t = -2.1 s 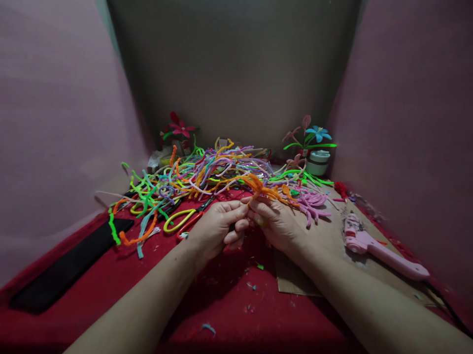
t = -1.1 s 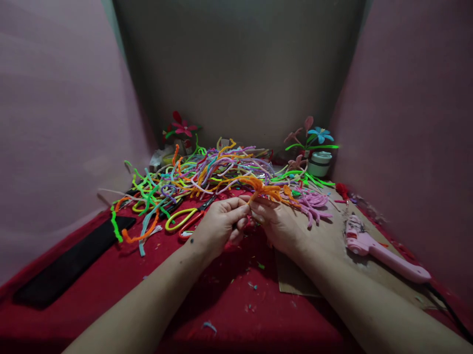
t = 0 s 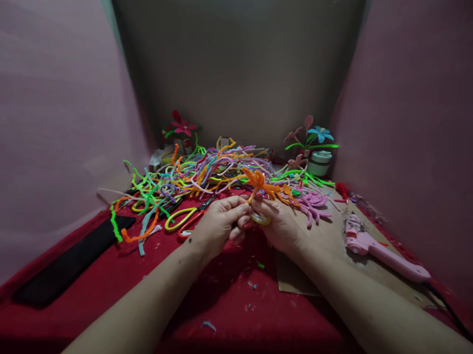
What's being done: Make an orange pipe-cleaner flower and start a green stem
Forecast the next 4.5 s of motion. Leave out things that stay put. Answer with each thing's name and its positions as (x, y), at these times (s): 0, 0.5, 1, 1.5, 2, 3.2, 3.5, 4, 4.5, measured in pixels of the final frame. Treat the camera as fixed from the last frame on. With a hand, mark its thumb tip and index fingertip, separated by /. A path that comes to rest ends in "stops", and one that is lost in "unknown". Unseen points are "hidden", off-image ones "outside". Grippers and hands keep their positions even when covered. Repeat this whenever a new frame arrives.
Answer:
orange pipe-cleaner flower: (260, 183) (264, 185) (262, 170) (260, 176) (260, 178) (261, 186) (256, 179) stops
left hand: (252, 205)/(251, 213) (254, 206)/(256, 213) (254, 187)/(252, 194) (251, 191)/(255, 193) (253, 197)/(251, 206) (246, 203)/(248, 208) (247, 198)/(247, 205) (247, 201)/(249, 209) (247, 199)/(244, 211)
right hand: (254, 203)/(248, 204) (255, 203)/(253, 201) (253, 186)/(248, 184) (250, 188)/(247, 189) (252, 191)/(247, 190) (245, 194)/(241, 193) (247, 195)/(240, 192) (247, 200)/(242, 195) unknown

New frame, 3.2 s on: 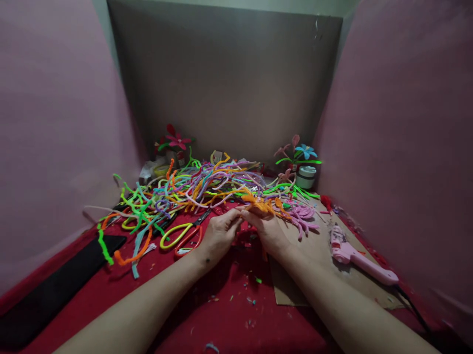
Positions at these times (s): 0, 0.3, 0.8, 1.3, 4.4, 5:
orange pipe-cleaner flower: (258, 204) (253, 197) (253, 198) (253, 198) (251, 195) (258, 193)

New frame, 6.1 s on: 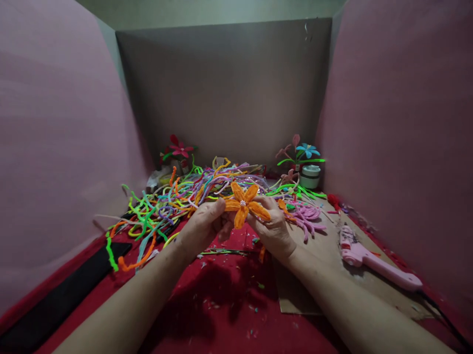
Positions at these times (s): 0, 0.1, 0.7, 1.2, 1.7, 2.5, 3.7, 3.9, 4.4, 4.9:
orange pipe-cleaner flower: (244, 205) (242, 207) (245, 200) (245, 199) (231, 219) (228, 224) (230, 225) (237, 211) (243, 203) (245, 203)
left hand: (224, 197)/(235, 221) (230, 202)/(233, 220) (241, 214)/(241, 220) (236, 209)/(233, 206) (212, 192)/(218, 214) (220, 202)/(220, 211) (216, 195)/(225, 212) (211, 193)/(218, 218) (244, 229)/(245, 236) (246, 229)/(239, 239)
right hand: (249, 213)/(243, 212) (246, 216)/(241, 215) (249, 211)/(245, 212) (248, 211)/(245, 211) (236, 229)/(234, 235) (231, 236)/(225, 239) (233, 233)/(227, 234) (241, 222)/(234, 220) (247, 215)/(244, 218) (247, 216)/(245, 218)

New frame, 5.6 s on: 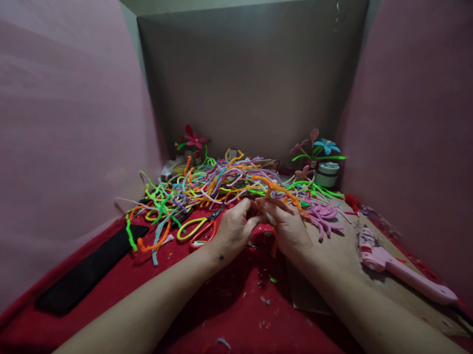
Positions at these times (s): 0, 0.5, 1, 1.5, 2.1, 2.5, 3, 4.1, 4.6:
orange pipe-cleaner flower: (273, 188) (270, 198) (272, 189) (272, 197) (268, 189) (266, 190) (267, 187) (271, 193) (269, 188)
left hand: (264, 217)/(261, 215) (258, 210)/(258, 217) (260, 209)/(263, 208) (258, 214)/(261, 221) (261, 211)/(263, 215) (261, 210)/(261, 222) (256, 210)/(258, 217) (259, 214)/(258, 221) (260, 211)/(258, 217)
right hand: (264, 203)/(261, 201) (260, 206)/(255, 205) (261, 205)/(255, 202) (256, 210)/(252, 210) (262, 204)/(256, 206) (257, 206)/(251, 205) (261, 204)/(250, 201) (261, 206)/(257, 205) (260, 206)/(251, 203)

